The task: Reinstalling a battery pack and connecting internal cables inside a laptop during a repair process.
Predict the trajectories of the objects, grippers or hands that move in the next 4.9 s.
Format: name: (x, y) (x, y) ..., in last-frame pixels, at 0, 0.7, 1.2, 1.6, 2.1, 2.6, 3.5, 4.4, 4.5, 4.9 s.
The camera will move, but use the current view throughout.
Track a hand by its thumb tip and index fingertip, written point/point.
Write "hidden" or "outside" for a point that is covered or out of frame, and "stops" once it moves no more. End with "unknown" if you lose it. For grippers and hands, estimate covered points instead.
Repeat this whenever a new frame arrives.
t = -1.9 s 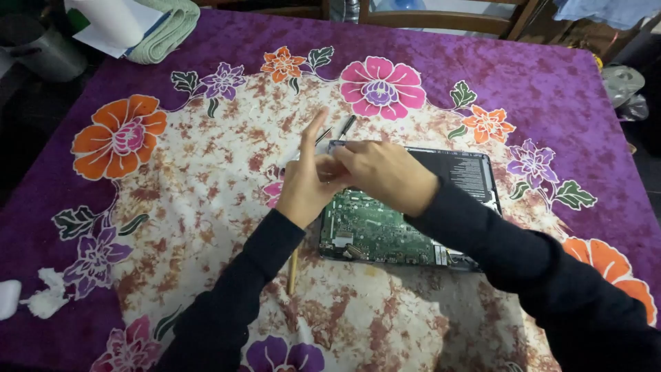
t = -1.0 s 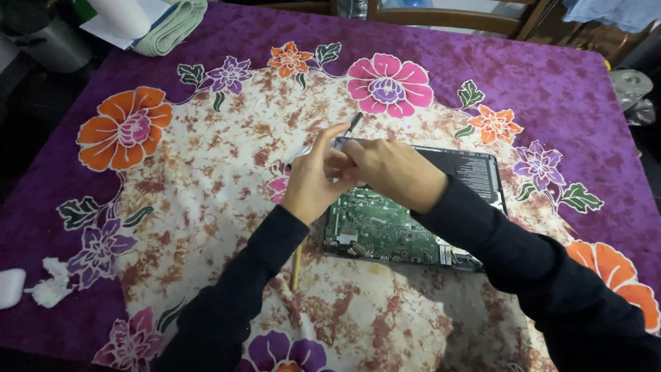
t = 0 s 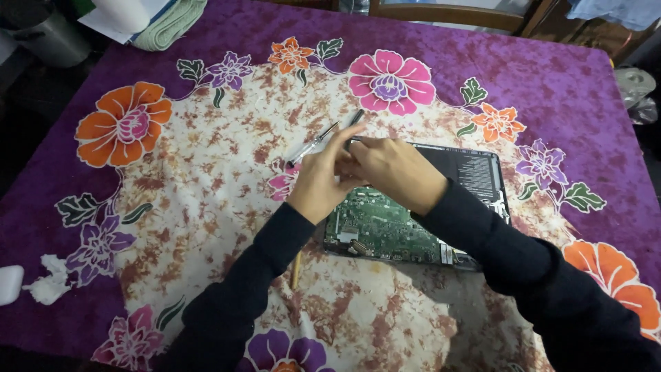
red-handled screwdriver: hidden hidden hidden hidden hidden hidden (422, 185) (462, 226) (462, 228) (462, 233)
left hand: (362, 180)/(364, 125) (362, 178)/(363, 134) (362, 176)/(364, 138) (362, 181)/(364, 132) (366, 174)/(362, 129) (362, 181)/(367, 121) (360, 183)/(374, 181) (418, 236)/(425, 223) (421, 240)/(424, 225) (429, 240)/(428, 232)
right hand: (352, 171)/(359, 162) (359, 168)/(364, 156) (350, 168)/(355, 160) (357, 171)/(364, 159) (350, 172)/(353, 160) (347, 171)/(355, 161) (437, 177)/(428, 176) (478, 236)/(467, 222) (480, 234)/(467, 222) (479, 247)/(470, 225)

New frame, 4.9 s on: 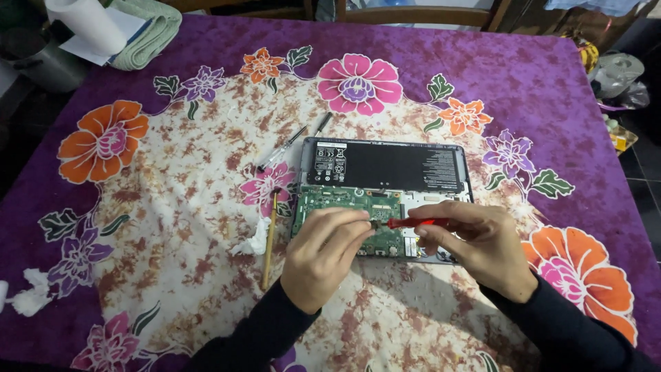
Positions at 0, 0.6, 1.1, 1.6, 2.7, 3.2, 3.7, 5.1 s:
red-handled screwdriver: (405, 222) (396, 224) (392, 230) (395, 231) (400, 214) (396, 219) (394, 224) (394, 229)
left hand: (373, 231)/(368, 222) (361, 228)/(359, 225) (362, 229)/(360, 236) (364, 243)/(361, 238) (342, 231)/(334, 221) (343, 232)/(334, 220) (341, 233)/(333, 218) (343, 230)/(324, 216)
right hand: (420, 234)/(413, 213) (403, 233)/(399, 219) (397, 236)/(394, 225) (401, 237)/(394, 225) (413, 226)/(411, 217) (413, 230)/(407, 218) (410, 235)/(407, 225) (403, 243)/(402, 229)

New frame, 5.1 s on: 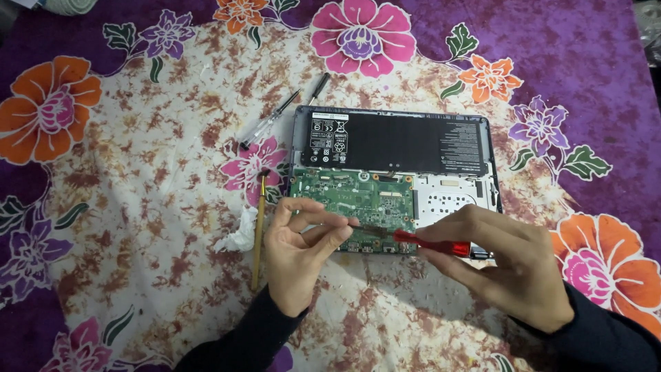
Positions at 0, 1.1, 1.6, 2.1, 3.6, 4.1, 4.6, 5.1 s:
red-handled screwdriver: (412, 239) (414, 228) (401, 232) (393, 232) (391, 228) (394, 227) (391, 233) (396, 236)
left hand: (345, 232)/(321, 214) (363, 243)/(364, 229) (357, 261)/(368, 235) (365, 257)/(368, 238) (393, 250)/(413, 177) (395, 239)/(405, 180) (394, 240)/(391, 198) (402, 249)/(402, 197)
right hand: (423, 257)/(423, 239) (413, 238)/(413, 224) (401, 246)/(398, 234) (390, 246)/(388, 234) (384, 237)/(409, 242) (426, 239)/(400, 229) (403, 245)/(378, 228) (394, 251)/(383, 222)

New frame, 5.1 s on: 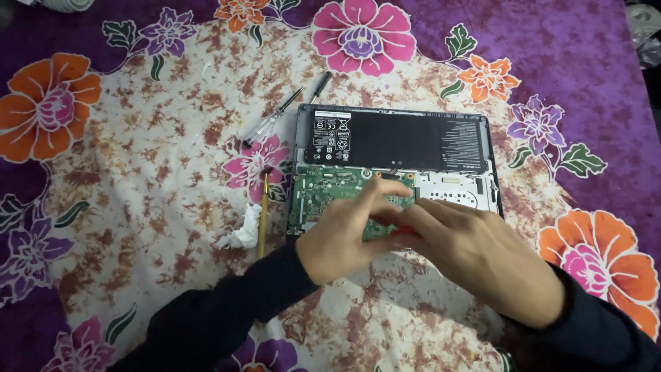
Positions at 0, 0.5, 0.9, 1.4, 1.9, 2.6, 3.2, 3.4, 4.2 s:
red-handled screwdriver: (404, 230) (401, 228) (401, 228) (400, 234) (401, 234) (396, 235) (399, 230) (400, 228) (418, 224)
left hand: (410, 244)/(410, 192) (407, 242)/(407, 197) (407, 243)/(410, 199) (414, 251)/(432, 182) (412, 252)/(425, 179) (405, 246)/(421, 167) (409, 242)/(421, 176) (399, 237)/(413, 177) (372, 233)/(379, 223)
right hand: (402, 246)/(391, 217) (389, 248)/(411, 229) (391, 254)/(388, 221) (395, 253)/(389, 227) (390, 251)/(403, 226) (389, 248)/(395, 226) (395, 238)/(390, 217) (399, 251)/(381, 216) (437, 234)/(435, 224)

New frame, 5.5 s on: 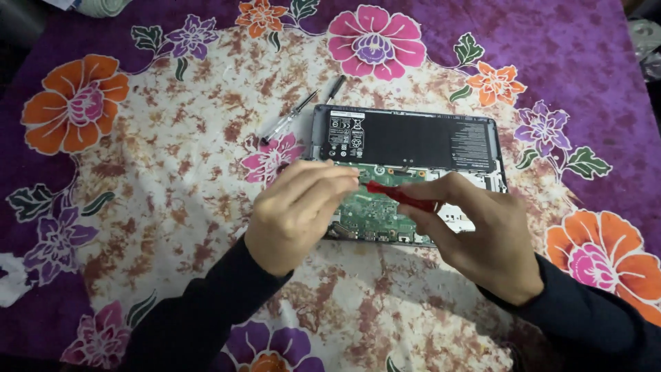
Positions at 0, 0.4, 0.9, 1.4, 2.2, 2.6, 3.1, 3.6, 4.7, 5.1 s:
red-handled screwdriver: (393, 193) (381, 186) (380, 167) (391, 167) (392, 192) (395, 191) (344, 199) (321, 204) (316, 201) (305, 206)
left hand: (354, 189)/(354, 182) (348, 183)/(344, 186) (334, 156)/(328, 157) (319, 174)/(321, 161) (323, 187)/(323, 181) (333, 194)/(329, 186) (314, 212)/(326, 181) (319, 215)/(329, 180) (318, 214)/(313, 206) (320, 221)/(319, 201)
right hand: (401, 214)/(408, 195) (389, 204)/(393, 190) (388, 184)/(395, 172) (410, 186)/(417, 165) (408, 213)/(419, 187) (407, 212)/(405, 185) (343, 213)/(339, 199) (317, 218)/(314, 207) (296, 198)/(326, 210) (305, 212)/(298, 206)

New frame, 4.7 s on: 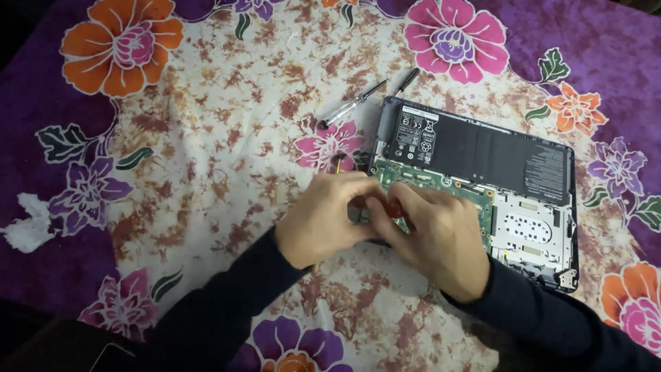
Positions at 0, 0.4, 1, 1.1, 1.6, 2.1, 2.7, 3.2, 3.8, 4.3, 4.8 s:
red-handled screwdriver: (393, 208) (382, 213) (374, 216) (376, 216) hidden hidden hidden hidden hidden hidden hidden
left hand: (389, 222)/(386, 212) (393, 232)/(393, 208) (390, 226)/(389, 174) (388, 226)/(390, 174) (376, 218)/(383, 168) (384, 222)/(389, 166) (388, 232)/(405, 175) (391, 230)/(401, 178) (387, 233)/(408, 175) (388, 231)/(396, 177) (381, 221)/(402, 182)
right hand: (374, 202)/(406, 221) (385, 220)/(382, 213) (373, 221)/(370, 194) (383, 222)/(387, 224) (373, 212)/(375, 211) (365, 214)/(389, 221) (392, 228)/(370, 199) (384, 223)/(372, 195) (384, 227)/(371, 198) (377, 222)/(396, 209) (388, 222)/(374, 210)

